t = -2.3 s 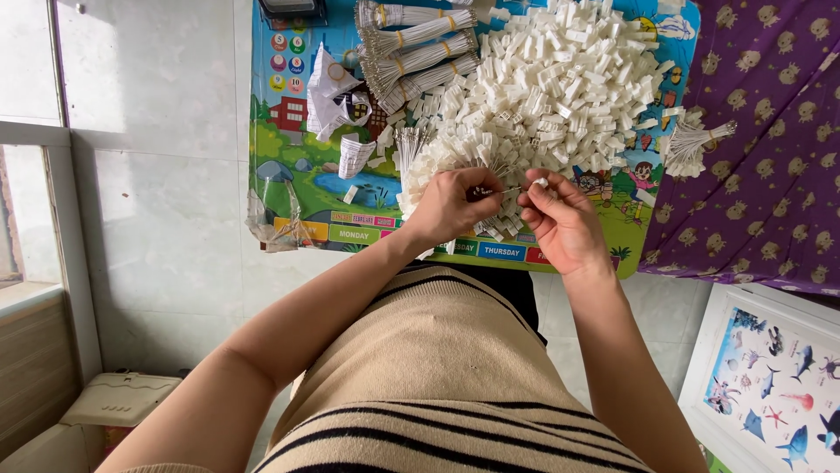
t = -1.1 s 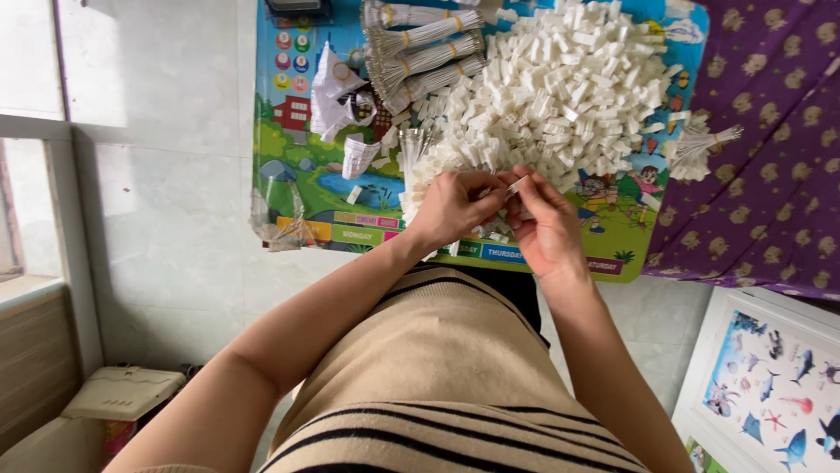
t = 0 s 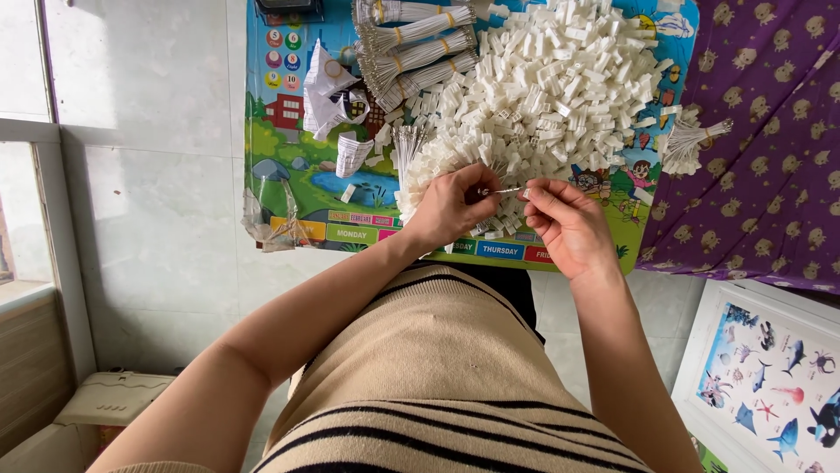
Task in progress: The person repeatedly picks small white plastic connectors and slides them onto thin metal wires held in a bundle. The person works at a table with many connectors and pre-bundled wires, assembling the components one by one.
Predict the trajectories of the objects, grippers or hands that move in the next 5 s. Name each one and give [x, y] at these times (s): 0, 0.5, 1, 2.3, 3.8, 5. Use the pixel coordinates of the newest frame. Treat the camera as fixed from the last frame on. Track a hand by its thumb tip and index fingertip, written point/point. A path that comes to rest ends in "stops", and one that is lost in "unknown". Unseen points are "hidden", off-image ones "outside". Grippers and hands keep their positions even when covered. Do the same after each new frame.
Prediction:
right hand: [534, 193]/[531, 182] [538, 184]/[530, 187] [535, 181]/[529, 186] [544, 169]/[533, 181] [518, 183]/[513, 195] [537, 214]/[538, 200]

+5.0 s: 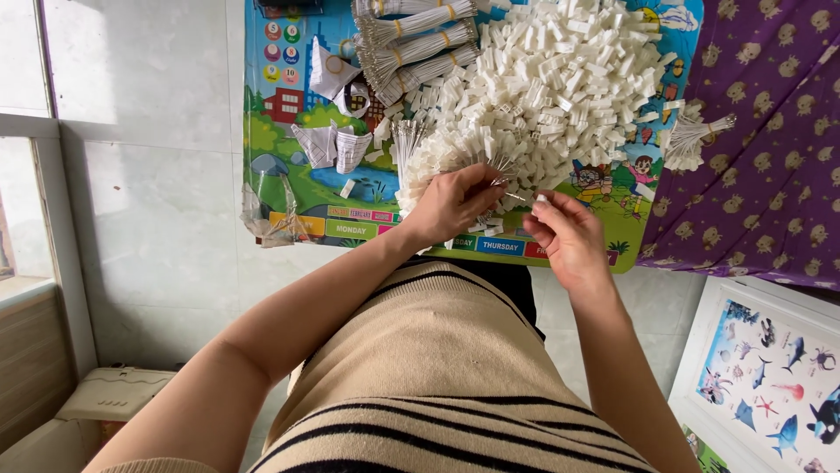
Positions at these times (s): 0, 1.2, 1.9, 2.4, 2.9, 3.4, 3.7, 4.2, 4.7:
right hand: [538, 210]/[539, 196] [519, 186]/[520, 183] [544, 184]/[545, 171] [529, 192]/[527, 185] [527, 203]/[524, 187] [536, 197]/[530, 181] [526, 194]/[524, 178] [517, 195]/[516, 179] [516, 193]/[517, 175]

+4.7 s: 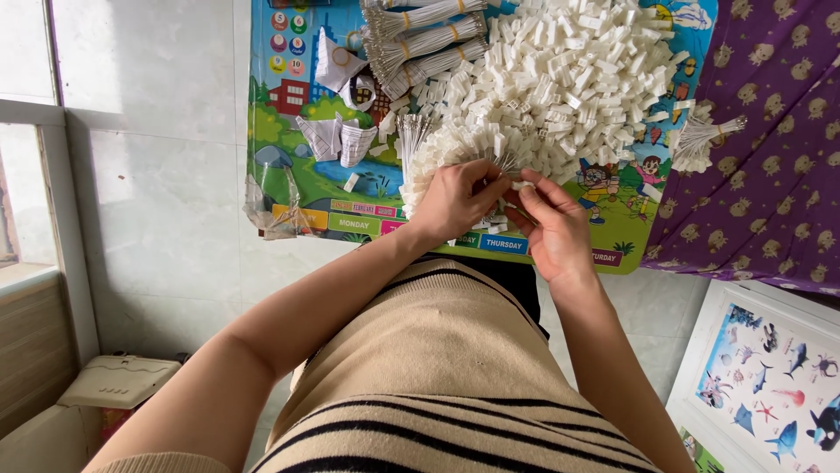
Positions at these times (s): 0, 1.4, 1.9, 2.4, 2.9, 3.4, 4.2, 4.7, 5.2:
small white plastic connector: hidden [498, 237] [498, 237] [498, 237] [497, 236] [539, 203] hidden hidden hidden
left hand: [504, 183]/[507, 189] [506, 194]/[500, 190] [504, 193]/[498, 191] [504, 192]/[497, 190] [502, 197]/[506, 191] [504, 202]/[521, 194] [505, 206]/[499, 207] [507, 209]/[495, 212] [508, 208]/[492, 209]
right hand: [521, 190]/[523, 172] [543, 189]/[545, 182] [534, 188]/[532, 186] [528, 180]/[521, 180] [494, 239]/[511, 229] [535, 206]/[537, 189] [538, 175]/[540, 205] [517, 177]/[521, 206] [517, 177]/[514, 203]

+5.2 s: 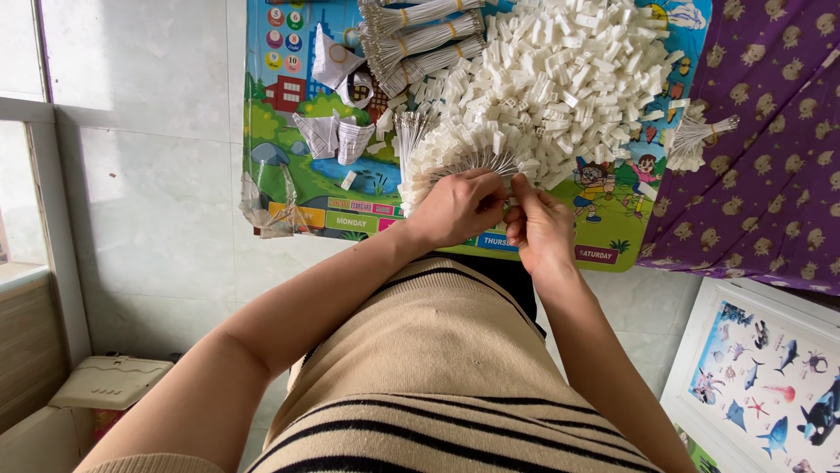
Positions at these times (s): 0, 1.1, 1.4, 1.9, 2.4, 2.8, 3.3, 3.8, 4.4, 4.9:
wire bundle with white connectors attached: [471, 160] [567, 135] [769, 154] [731, 178] [694, 201] stops
bundle of white metal-tipped wires: [409, 137] [409, 137] [409, 137] [420, 152] [489, 165] [494, 193] [493, 185] [384, 133] [353, 116] [386, 138]
left hand: [507, 206]/[492, 206] [394, 93]/[393, 89] [341, 20]/[352, 25] [427, 160]/[393, 166] [462, 177]/[441, 205] [456, 192]/[435, 223] [455, 178]/[440, 203] [359, 145]/[361, 159] [335, 148]/[365, 162] [370, 166]/[395, 162]
right hand: [516, 175]/[513, 201] [585, 187]/[577, 179] [760, 184]/[752, 185] [707, 153]/[711, 143] [506, 154]/[507, 132] [618, 178]/[516, 141] [611, 165]/[516, 134] [408, 239]/[394, 205] [424, 203]/[421, 179] [428, 200]/[430, 187]

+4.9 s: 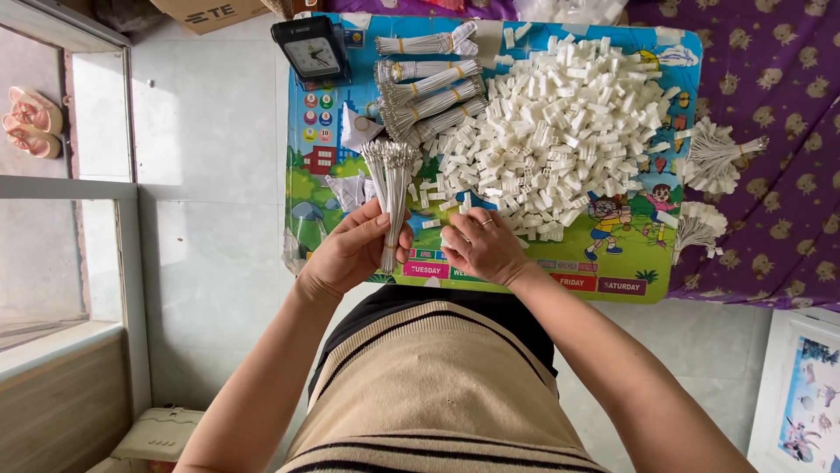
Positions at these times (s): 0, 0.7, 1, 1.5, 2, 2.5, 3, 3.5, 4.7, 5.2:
bundle of white metal-tipped wires: [391, 194] [401, 200] [395, 206] [441, 184] [440, 180] [438, 183] [452, 189] [456, 189] stops
handful of white plastic connectors: [462, 236] [459, 230] [463, 227] [501, 205] [509, 220] [507, 219] [515, 221] [509, 223] [526, 226] [527, 224]
left hand: [386, 218]/[408, 213] [397, 223]/[411, 217] [400, 228]/[415, 218] [460, 209]/[449, 215] [463, 205]/[450, 215] [463, 206]/[453, 214] [469, 208]/[451, 219] [473, 205]/[455, 218] [480, 216]/[453, 227] [477, 215]/[451, 226]
right hand: [446, 244]/[446, 232] [444, 234]/[440, 230] [446, 230]/[444, 225] [502, 172]/[484, 168] [498, 186]/[487, 183] [498, 193]/[481, 180] [503, 188]/[497, 180] [498, 187]/[501, 189] [512, 181]/[508, 185] [505, 182]/[510, 198]

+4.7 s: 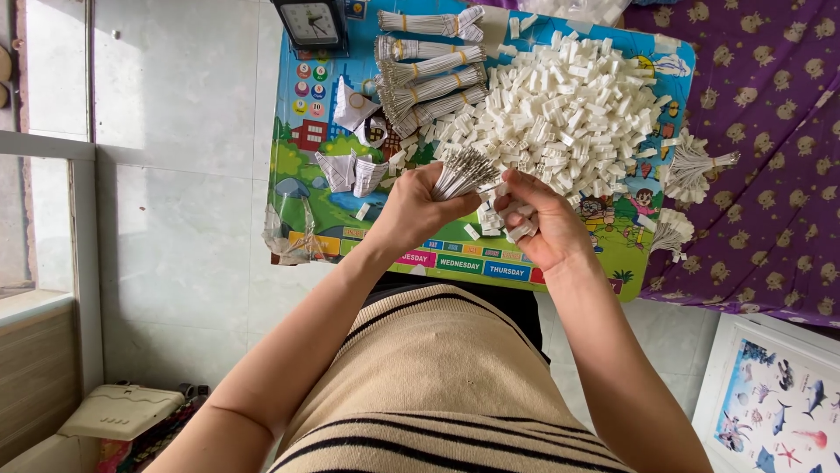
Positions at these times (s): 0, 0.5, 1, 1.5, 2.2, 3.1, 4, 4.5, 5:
bundle of white metal-tipped wires: [461, 177] [466, 174] [464, 175] [463, 172] [452, 159] [449, 160] [454, 163] [461, 162] [468, 164]
handful of white plastic connectors: [518, 219] [522, 218] [520, 219] [517, 220] [537, 201] [526, 213] [530, 221] [534, 224] [533, 216]
left hand: [479, 206]/[451, 215] [477, 204]/[449, 214] [467, 202]/[449, 215] [470, 202]/[450, 214] [477, 184]/[453, 199] [487, 181]/[466, 191] [477, 192]/[459, 207] [482, 194]/[474, 206] [487, 177]/[471, 191]
right hand: [509, 173]/[504, 177] [505, 173]/[507, 189] [503, 172]/[505, 187] [495, 178]/[496, 188] [536, 174]/[516, 163] [516, 186]/[492, 162] [511, 184]/[494, 177] [509, 189]/[490, 188] [517, 166]/[497, 176]

